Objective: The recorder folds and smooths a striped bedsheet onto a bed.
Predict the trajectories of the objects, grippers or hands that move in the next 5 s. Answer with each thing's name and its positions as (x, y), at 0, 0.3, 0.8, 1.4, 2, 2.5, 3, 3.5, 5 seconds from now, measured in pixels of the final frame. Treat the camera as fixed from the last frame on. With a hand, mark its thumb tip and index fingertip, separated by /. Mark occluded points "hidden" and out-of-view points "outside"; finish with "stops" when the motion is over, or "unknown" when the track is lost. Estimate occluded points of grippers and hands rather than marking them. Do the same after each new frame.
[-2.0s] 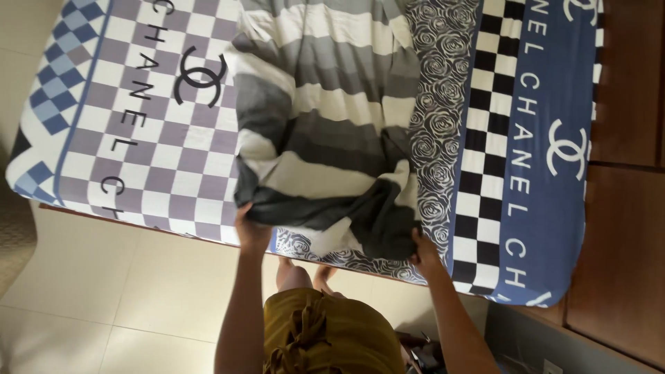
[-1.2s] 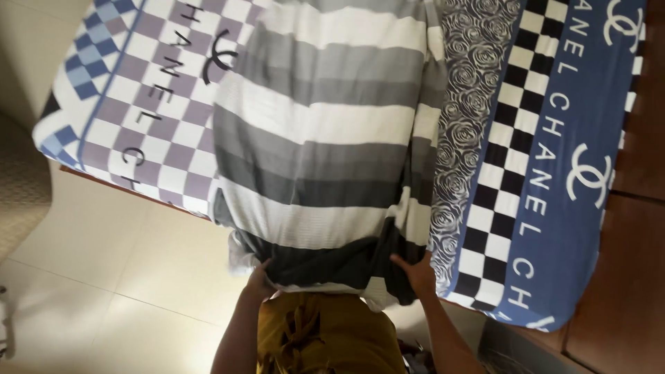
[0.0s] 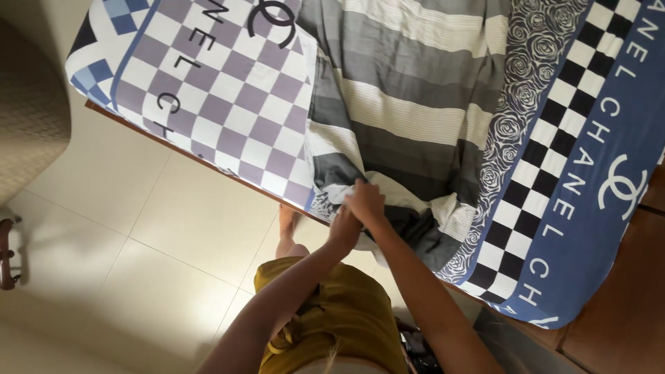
grey and white striped bedsheet: (403, 109) (397, 107) (386, 108) (362, 111) (365, 109) (381, 107) (375, 105) (376, 125) (386, 121)
left hand: (361, 224)/(357, 212) (354, 237)/(357, 206) (294, 149)/(302, 150) (226, 127)/(227, 121) (302, 74)/(310, 72) (302, 139)/(323, 97) (310, 144)/(330, 129) (299, 153)/(300, 146) (371, 115)/(390, 120)
right hand: (343, 198)/(357, 178) (367, 170)/(362, 172) (340, 194)/(335, 189) (298, 214)/(299, 192) (386, 179)/(384, 168) (366, 221)/(368, 199) (304, 159)/(319, 144) (474, 169)/(475, 160) (395, 172)/(403, 166)

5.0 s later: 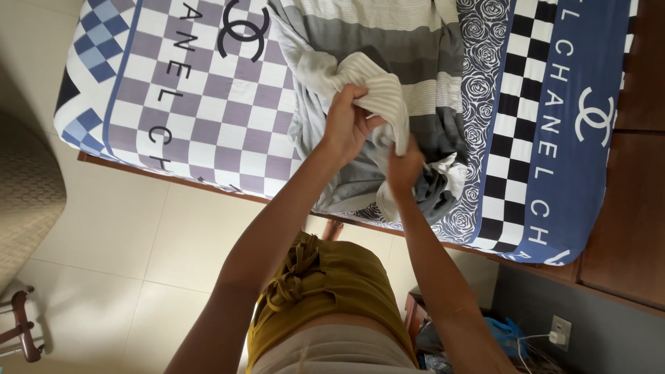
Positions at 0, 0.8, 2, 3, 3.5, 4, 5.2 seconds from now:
grey and white striped bedsheet: (374, 93) (350, 67) (229, 49) (280, 74) (268, 64) (292, 59) (305, 88)
left hand: (360, 88)/(378, 89) outside outside (318, 187)/(331, 141) (314, 93)/(331, 81) (349, 94)/(349, 77) (360, 195)/(352, 189)
right hand: (392, 140)/(397, 133) (475, 143)/(492, 133) (343, 156)/(343, 130) (339, 176)/(332, 150) (448, 169)/(452, 163) (555, 165)/(581, 165) (518, 219)/(516, 209)

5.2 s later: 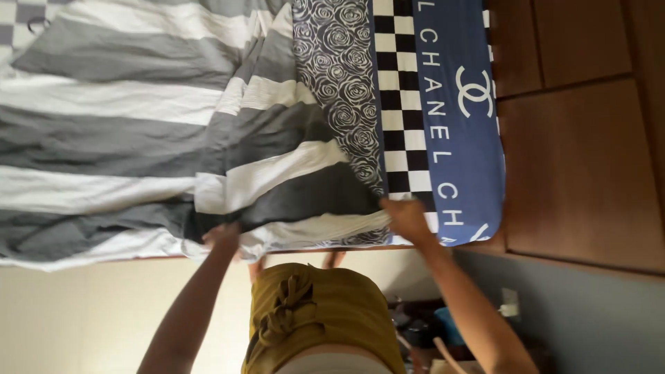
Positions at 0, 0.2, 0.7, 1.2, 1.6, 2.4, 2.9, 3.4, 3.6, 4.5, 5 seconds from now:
grey and white striped bedsheet: (182, 130) (174, 135) (163, 148) (185, 138) (274, 134) (223, 167) (237, 122) (237, 122) (237, 122) (197, 151) (218, 148)
left hand: (248, 228)/(242, 223) (314, 226)/(310, 205) (350, 200)/(358, 192) (343, 218)/(338, 189) (349, 237)/(346, 220) (333, 270)/(333, 256) (203, 265)/(204, 252) (19, 302)/(22, 288) (6, 278)/(6, 269) outside outside
right hand: (389, 215)/(383, 205) (371, 219)/(364, 210) (370, 189)/(369, 182) (437, 105)/(431, 96) (575, 157)/(558, 138) (471, 229)/(471, 225) (321, 193)/(318, 187) (128, 232)/(126, 226) (125, 241)/(115, 225) (95, 239)/(99, 235) (75, 258)/(77, 246)

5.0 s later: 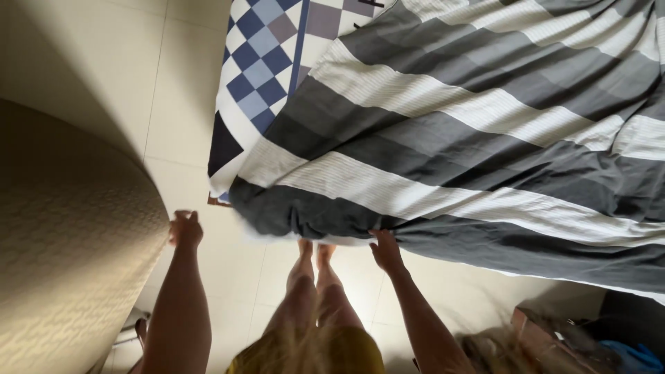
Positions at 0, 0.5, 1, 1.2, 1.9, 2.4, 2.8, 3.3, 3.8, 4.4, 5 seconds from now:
grey and white striped bedsheet: (478, 140) (498, 105) (498, 105) (498, 105) (498, 105) (498, 105) (459, 92) (458, 14) outside outside outside
left hand: (194, 207)/(188, 211) (212, 148)/(216, 144) (95, 12)/(111, 17) outside outside outside outside outside outside outside outside
right hand: (370, 242)/(369, 229) (335, 172)/(332, 167) (251, 78)/(255, 70) (242, 32)/(246, 24) outside outside (396, 3)/(402, 4) outside outside outside outside

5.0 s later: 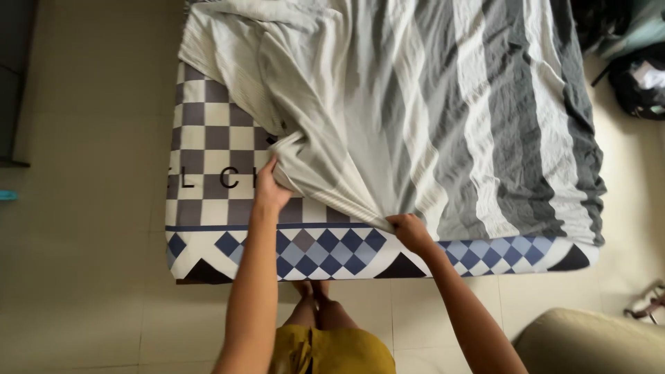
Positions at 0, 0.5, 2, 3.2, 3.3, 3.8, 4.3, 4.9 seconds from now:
grey and white striped bedsheet: (405, 114) (404, 119) (330, 142) (292, 128) (297, 123) (289, 87) (280, 83) (271, 32)
left hand: (273, 155)/(287, 151) (263, 214)/(277, 209) (102, 271)/(135, 252) (97, 4)/(135, 25) (94, 0)/(127, 16) (124, 53)/(138, 66) outside outside
right hand: (396, 226)/(385, 224) (294, 251)/(279, 214) (133, 224)/(151, 229) (126, 262)/(158, 265) (151, 240)/(176, 232) (83, 25)/(98, 2) (80, 58)/(88, 43) (94, 85)/(95, 75)

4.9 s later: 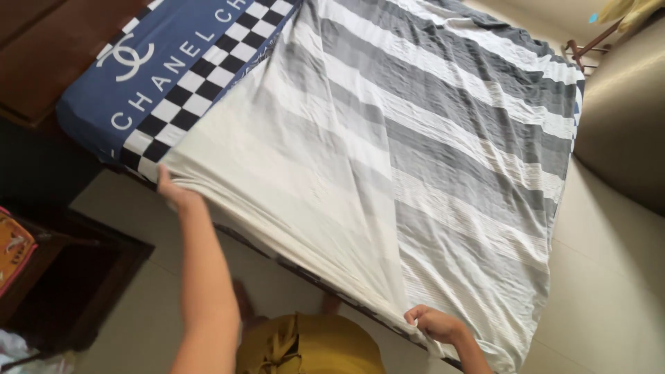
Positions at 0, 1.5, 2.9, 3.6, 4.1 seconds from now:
grey and white striped bedsheet: (395, 171) (293, 102) (343, 156) stops
left hand: (159, 165)/(173, 156) (154, 127)/(186, 137) (103, 159)/(108, 152) (325, 303)/(332, 302) outside
right hand: (420, 330)/(415, 325) (134, 124)/(134, 125) (197, 279)/(207, 275) outside outside

